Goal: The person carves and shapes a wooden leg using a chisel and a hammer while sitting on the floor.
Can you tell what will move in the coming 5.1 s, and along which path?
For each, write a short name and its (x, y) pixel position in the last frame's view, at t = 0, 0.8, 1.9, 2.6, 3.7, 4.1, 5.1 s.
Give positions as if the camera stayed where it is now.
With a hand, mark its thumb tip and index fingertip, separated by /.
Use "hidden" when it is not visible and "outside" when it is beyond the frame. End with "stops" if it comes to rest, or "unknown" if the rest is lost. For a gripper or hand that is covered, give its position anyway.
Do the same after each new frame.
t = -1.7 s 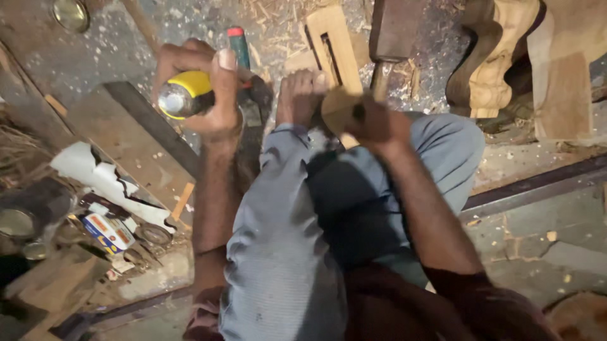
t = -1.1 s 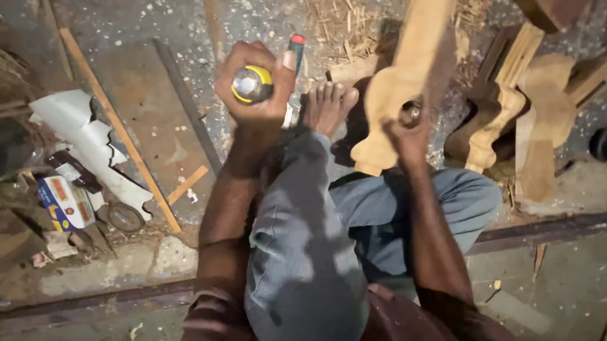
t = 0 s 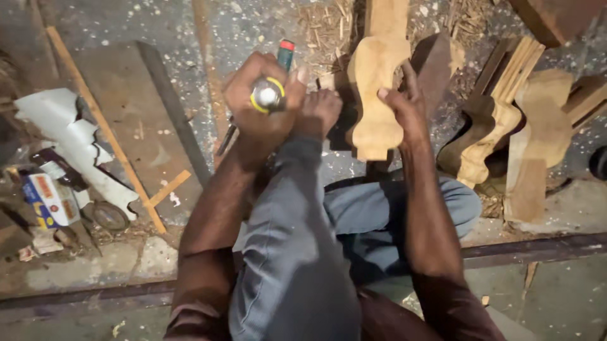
yellow and black handled wide chisel: (267, 95) (280, 100) (246, 106) (247, 106) (358, 55) (376, 82) (368, 77)
carved wooden leg with mortise slot: (379, 76) (384, 114) (391, 119) (381, 106) (397, 121) stops
left hand: (302, 69)/(282, 86) (312, 84)/(295, 97) (283, 87)/(268, 99) (285, 89)/(270, 99) (390, 65)/(383, 59) (410, 82)/(399, 82) (392, 89)/(389, 83)
right hand: (390, 93)/(404, 64) (364, 158)/(405, 117) (377, 123)/(396, 105) (382, 134)/(397, 111) (414, 118)/(423, 104) (411, 118)/(419, 103) (422, 113)/(427, 101)

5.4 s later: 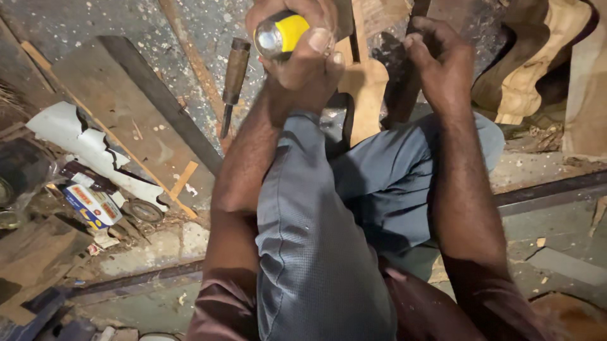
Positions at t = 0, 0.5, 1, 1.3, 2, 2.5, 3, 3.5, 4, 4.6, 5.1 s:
yellow and black handled wide chisel: (283, 35) (292, 23) (299, 12) (303, 7) (348, 35) hidden hidden hidden (357, 22) stops
right hand: (410, 41)/(418, 23) (409, 43)/(415, 24) (411, 44)/(419, 23) (410, 45)/(417, 24) (427, 25)/(433, 6) (270, 26)/outside (248, 72)/outside (295, 6)/outside (401, 27)/(411, 19) (276, 66)/(290, 37) outside/(461, 5)

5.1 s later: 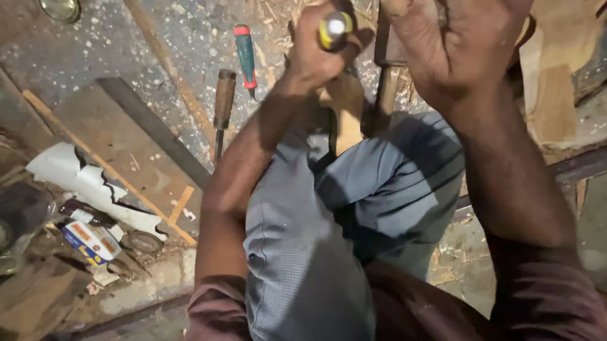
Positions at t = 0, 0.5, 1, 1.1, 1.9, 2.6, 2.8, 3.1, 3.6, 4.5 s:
yellow and black handled wide chisel: (335, 30) (355, 32) (373, 33) (377, 34) (351, 28) (323, 21) (329, 37) (342, 31) (269, 17) (319, 33)
left hand: (361, 40)/(349, 20) (370, 46)/(360, 36) (375, 51)/(371, 24) (386, 50)/(382, 22) unknown
right hand: outside/(417, 2) (296, 60)/(298, 2) (321, 55)/(319, 33) (398, 27)/(397, 17) (402, 37)/(402, 28) (395, 39)/(394, 30) (394, 40)/(391, 30) (393, 39)/(391, 29) (390, 40)/(390, 29) (405, 18)/(402, 10)

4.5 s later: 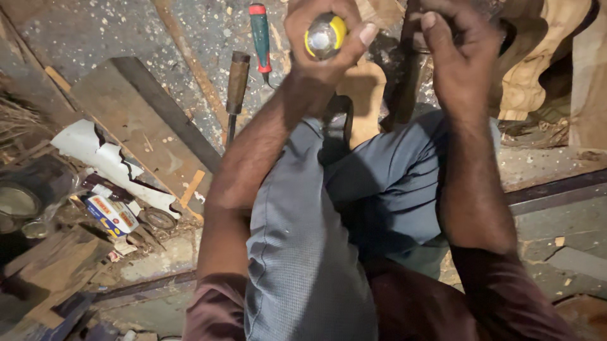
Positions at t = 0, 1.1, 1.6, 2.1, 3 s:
yellow and black handled wide chisel: (325, 37) hidden hidden hidden outside
right hand: (428, 16)/(426, 5) (223, 87)/(227, 20) (184, 82)/(189, 28) outside outside

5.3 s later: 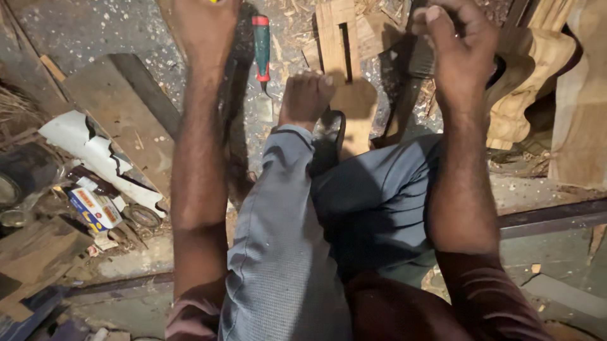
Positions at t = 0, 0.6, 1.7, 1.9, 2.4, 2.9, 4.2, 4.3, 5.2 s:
yellow and black handled wide chisel: hidden (232, 8) (164, 201) stops
carved wooden leg with mortise slot: (349, 83) (349, 83) (349, 83) (349, 83) (349, 83) (362, 75) (370, 128) (366, 146) (389, 156)
right hand: (437, 12)/(433, 5) (418, 23)/(417, 7) (461, 178)/(485, 149) (501, 198)/(484, 170) (531, 165)/(529, 137) (431, 149)/(431, 138) (385, 213)/(463, 81) (314, 263)/(359, 62) (459, 223)/(492, 109)

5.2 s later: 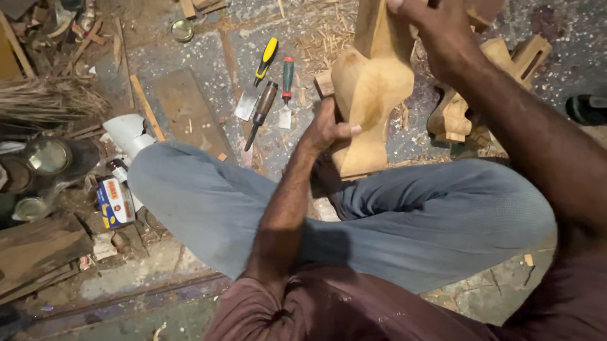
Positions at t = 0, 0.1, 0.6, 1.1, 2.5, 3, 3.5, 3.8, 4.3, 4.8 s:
carved wooden leg with mortise slot: (374, 80) (375, 80) (379, 80) (379, 82) (365, 72) (371, 79) (362, 95) stops
left hand: (355, 130)/(361, 99) (358, 133)/(363, 100) (366, 136)/(367, 104) (353, 111)/(371, 97) (342, 100)/(340, 81) (330, 88)/(326, 78) (352, 101)/(348, 65) (353, 99)/(347, 73) (345, 94)/(343, 95) (336, 98)/(338, 85)
right hand: (399, 7)/outside (402, 6)/outside (426, 4)/(431, 6) unknown

